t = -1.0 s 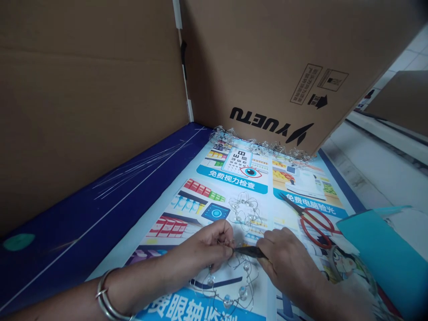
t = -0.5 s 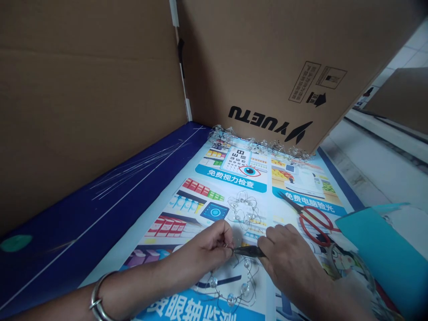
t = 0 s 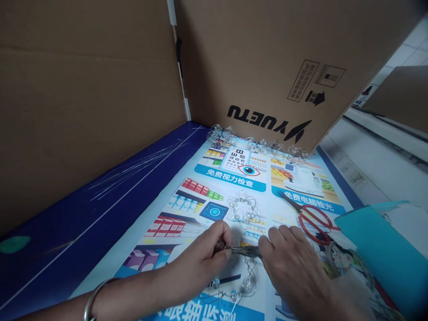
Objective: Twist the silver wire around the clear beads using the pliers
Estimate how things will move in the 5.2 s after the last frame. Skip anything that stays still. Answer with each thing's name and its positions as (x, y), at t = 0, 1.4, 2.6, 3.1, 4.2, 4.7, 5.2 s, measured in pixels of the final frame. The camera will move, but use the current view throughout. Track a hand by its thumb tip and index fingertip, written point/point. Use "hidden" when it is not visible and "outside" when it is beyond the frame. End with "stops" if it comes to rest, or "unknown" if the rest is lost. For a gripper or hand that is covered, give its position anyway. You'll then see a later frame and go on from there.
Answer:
needle-nose pliers: (251, 251) (250, 250) (251, 250) (264, 245) (259, 252) (256, 247) (249, 246)
silver wire ring with clear beads: (234, 275) (233, 270) (233, 269) (229, 256) (226, 259) (225, 262) (224, 262)
left hand: (230, 251)/(230, 249) (230, 249)/(229, 247) (229, 248)/(229, 245) (226, 236)/(230, 227) (230, 235)/(226, 244) (226, 236)/(226, 242) (222, 238)/(230, 244)
right hand: (273, 250)/(267, 256) (265, 250)/(262, 254) (265, 251)/(263, 254) (274, 249)/(273, 247) (269, 256)/(270, 256) (267, 248)/(268, 249) (266, 251)/(264, 252)

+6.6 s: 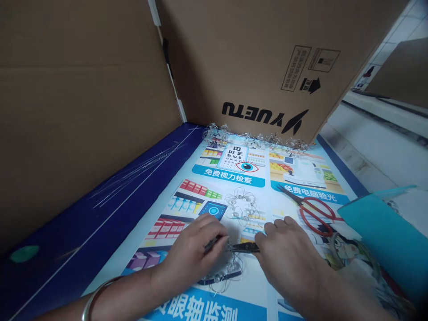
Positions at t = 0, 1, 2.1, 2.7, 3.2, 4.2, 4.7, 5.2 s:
left hand: (225, 236)/(227, 241) (222, 238)/(223, 245) (222, 239)/(224, 246) (222, 239)/(224, 244) (217, 245)/(222, 251) (223, 240)/(228, 246) (221, 242)/(223, 250) (212, 245)/(222, 248)

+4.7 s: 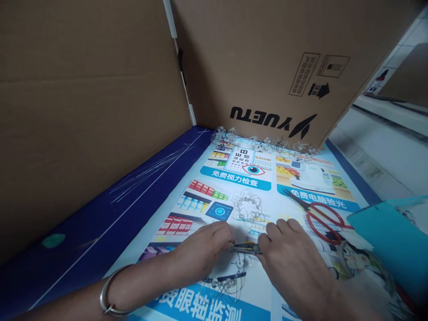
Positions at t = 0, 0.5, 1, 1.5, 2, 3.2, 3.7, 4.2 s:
needle-nose pliers: (251, 249) (249, 248) (249, 247) (249, 247) (249, 246) (249, 245) (248, 243) (245, 239)
silver wire ring with clear beads: (227, 270) (227, 269) (227, 268) (227, 268) (226, 267) (228, 264) (229, 262) (229, 259)
left hand: (227, 242)/(228, 250) (218, 245)/(227, 248) (217, 243)/(227, 247) (215, 243)/(227, 247) (214, 243)/(227, 247) (220, 240)/(230, 245) (224, 239)/(230, 244) (223, 237)/(229, 241)

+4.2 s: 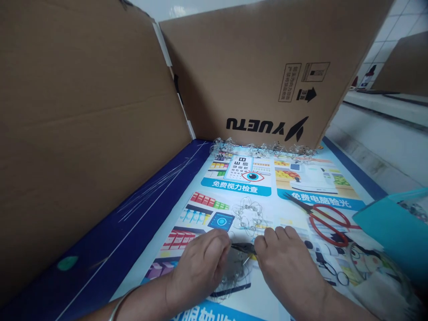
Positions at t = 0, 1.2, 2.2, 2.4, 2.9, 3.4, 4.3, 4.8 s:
needle-nose pliers: (247, 248) (250, 249) (247, 244) (247, 244) (246, 243) (246, 243) (266, 247) (267, 248)
silver wire ring with clear beads: (231, 269) (231, 264) (232, 257) (233, 256) (233, 256) (233, 256) (227, 262) (226, 260)
left hand: (223, 247)/(229, 251) (222, 247)/(229, 249) (222, 244)/(230, 247) (222, 244)/(230, 245) (221, 243)/(230, 245) (223, 240)/(229, 244) (218, 238)/(223, 242) (214, 238)/(220, 242)
right hand: (267, 251)/(263, 252) (264, 251)/(265, 251) (272, 247)/(265, 247) (269, 246)/(264, 247) (266, 248)/(263, 248) (269, 247)/(264, 250) (272, 250)/(274, 248) (271, 251)/(272, 250)

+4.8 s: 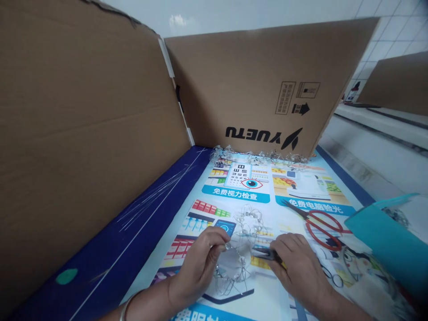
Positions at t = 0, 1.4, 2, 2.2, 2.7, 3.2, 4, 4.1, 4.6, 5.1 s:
needle-nose pliers: (267, 254) (262, 269) (258, 275) (270, 279) (272, 282) (286, 282) (278, 279) (272, 284) (265, 293) (263, 295)
silver wire ring with clear beads: (231, 267) (222, 253) (226, 261) (227, 268) (224, 272) (221, 273) (227, 270) stops
left hand: (220, 246)/(226, 250) (220, 229)/(220, 235) (224, 233)/(224, 240) (227, 236)/(226, 246) (228, 236)/(228, 248) (224, 229)/(228, 240) (240, 272)/(248, 278) (246, 279)/(253, 282) (249, 294)/(260, 296) (240, 302)/(259, 307)
right hand: (272, 257)/(272, 255) (264, 278)/(270, 266) (262, 284)/(270, 279) (277, 289)/(284, 287) (271, 286)/(278, 292) (283, 290)/(287, 298) (273, 290)/(282, 288) (268, 298)/(277, 294) (259, 313)/(271, 305) (261, 307)/(271, 307)

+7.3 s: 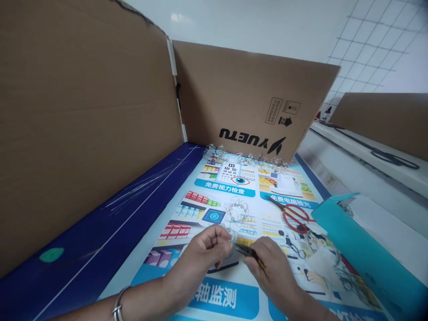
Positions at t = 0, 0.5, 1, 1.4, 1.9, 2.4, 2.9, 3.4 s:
needle-nose pliers: (248, 252) (245, 255) (251, 250) (248, 240) (244, 235) (244, 238) (243, 240) (237, 232)
silver wire ring with clear beads: (224, 234) (224, 234) (224, 234) (220, 241) (218, 241) (218, 249) (217, 251) (222, 247)
left hand: (232, 243)/(230, 243) (235, 251)/(234, 248) (224, 227)/(223, 229) (218, 231)/(224, 222) (219, 231)/(227, 225) (214, 236)/(223, 233) (217, 236)/(221, 234) (220, 231)/(222, 229)
right hand: (246, 258)/(250, 256) (245, 267)/(247, 263) (249, 257)/(254, 260) (247, 245)/(251, 246) (242, 240)/(248, 242) (241, 243)/(249, 244) (242, 247)/(249, 246) (236, 236)/(245, 238)

